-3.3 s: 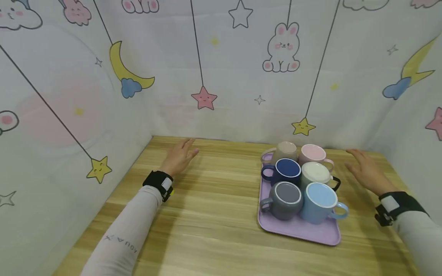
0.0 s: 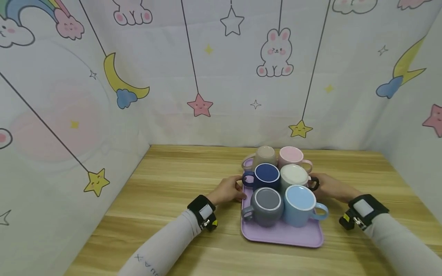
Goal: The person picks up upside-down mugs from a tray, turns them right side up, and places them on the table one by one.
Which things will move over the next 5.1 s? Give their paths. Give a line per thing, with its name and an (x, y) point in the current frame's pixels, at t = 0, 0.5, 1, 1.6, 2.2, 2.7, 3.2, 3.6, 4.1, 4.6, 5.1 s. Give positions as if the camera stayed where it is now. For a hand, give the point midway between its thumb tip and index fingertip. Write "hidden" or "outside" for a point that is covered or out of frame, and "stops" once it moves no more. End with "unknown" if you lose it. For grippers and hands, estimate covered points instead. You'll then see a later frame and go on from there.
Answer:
lilac plastic tray: (280, 203) (269, 205) (262, 206) (257, 206) stops
pink mug: (291, 159) (281, 161) (274, 162) (270, 162) stops
white ribbed mug with black handle: (294, 178) (283, 180) (276, 180) (271, 180) stops
left hand: (242, 187) (232, 189) (226, 190) stops
right hand: (300, 190) (289, 191) (283, 191) (279, 192) (278, 191) (278, 191) (278, 192) (278, 191) (287, 180) (284, 164) (275, 165)

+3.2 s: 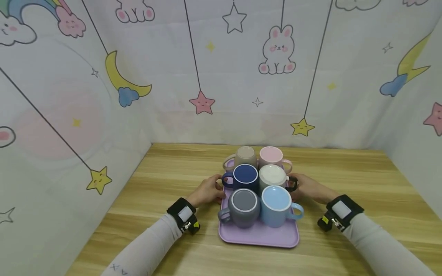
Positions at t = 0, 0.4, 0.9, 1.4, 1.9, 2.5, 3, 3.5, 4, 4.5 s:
pink mug: (271, 159) (271, 159) (271, 159) (271, 159) (271, 158) (271, 158) (274, 155) (276, 149) (278, 141) (275, 136)
right hand: (280, 189) (280, 188) (290, 178) (286, 161) (277, 163) (278, 164) (281, 161) (285, 154) (286, 147) (284, 144)

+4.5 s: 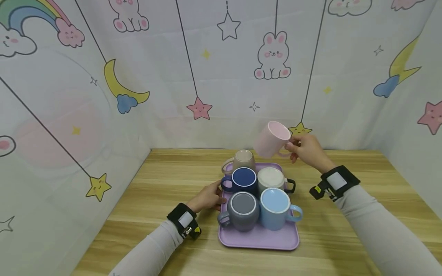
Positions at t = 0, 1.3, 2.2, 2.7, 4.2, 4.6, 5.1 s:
pink mug: (272, 140) (249, 140) (243, 137) (243, 139) (240, 135) (236, 136) (229, 134)
left hand: (224, 189) (214, 178) (238, 157) (238, 156) (226, 148) (221, 148) (214, 146)
right hand: (280, 147) (258, 151) (249, 151) (247, 156) (276, 165) (277, 174) (278, 175)

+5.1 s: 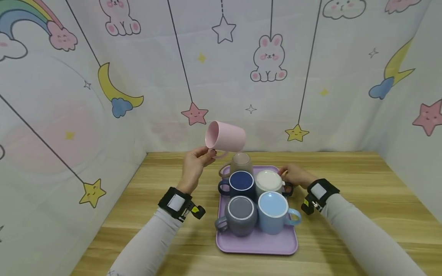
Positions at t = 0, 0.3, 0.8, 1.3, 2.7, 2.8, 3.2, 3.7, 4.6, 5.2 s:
pink mug: (226, 137) (212, 133) (190, 133) (180, 139) (185, 150) stops
left hand: (211, 149) (198, 146) (183, 147) (176, 152) (178, 156) (178, 156) (179, 155) (178, 150) (211, 171) (218, 181)

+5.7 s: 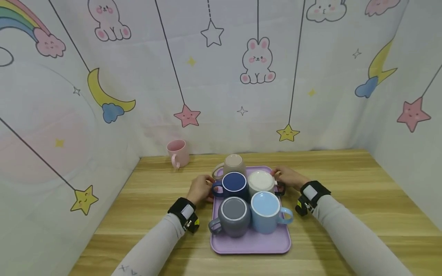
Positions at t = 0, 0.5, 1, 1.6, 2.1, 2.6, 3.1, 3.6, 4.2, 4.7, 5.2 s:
white ribbed mug with black handle: (261, 183) (261, 183) (261, 183) (261, 183) (261, 183) (261, 183) (264, 178) (264, 167) (256, 155) (247, 153) (240, 150)
right hand: (269, 178) (269, 179) (275, 175) (270, 185) (271, 186) (271, 184) (275, 176) (274, 164) (268, 160) (258, 158) (251, 158)

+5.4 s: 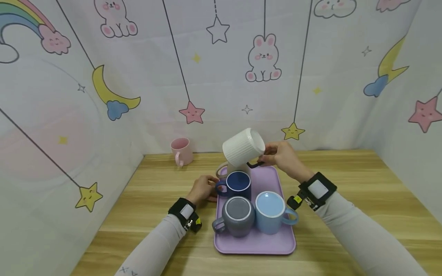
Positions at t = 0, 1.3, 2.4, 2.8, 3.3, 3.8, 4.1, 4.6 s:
white ribbed mug with black handle: (244, 148) (240, 138) (242, 136) (242, 134) (238, 131) (229, 129) (223, 129) (214, 131)
left hand: (215, 185) (229, 158) (234, 153) (232, 151) (226, 149) (218, 148) (213, 147) (205, 147)
right hand: (254, 157) (248, 151) (245, 151) (251, 151) (265, 160) (271, 170) (271, 179) (272, 182)

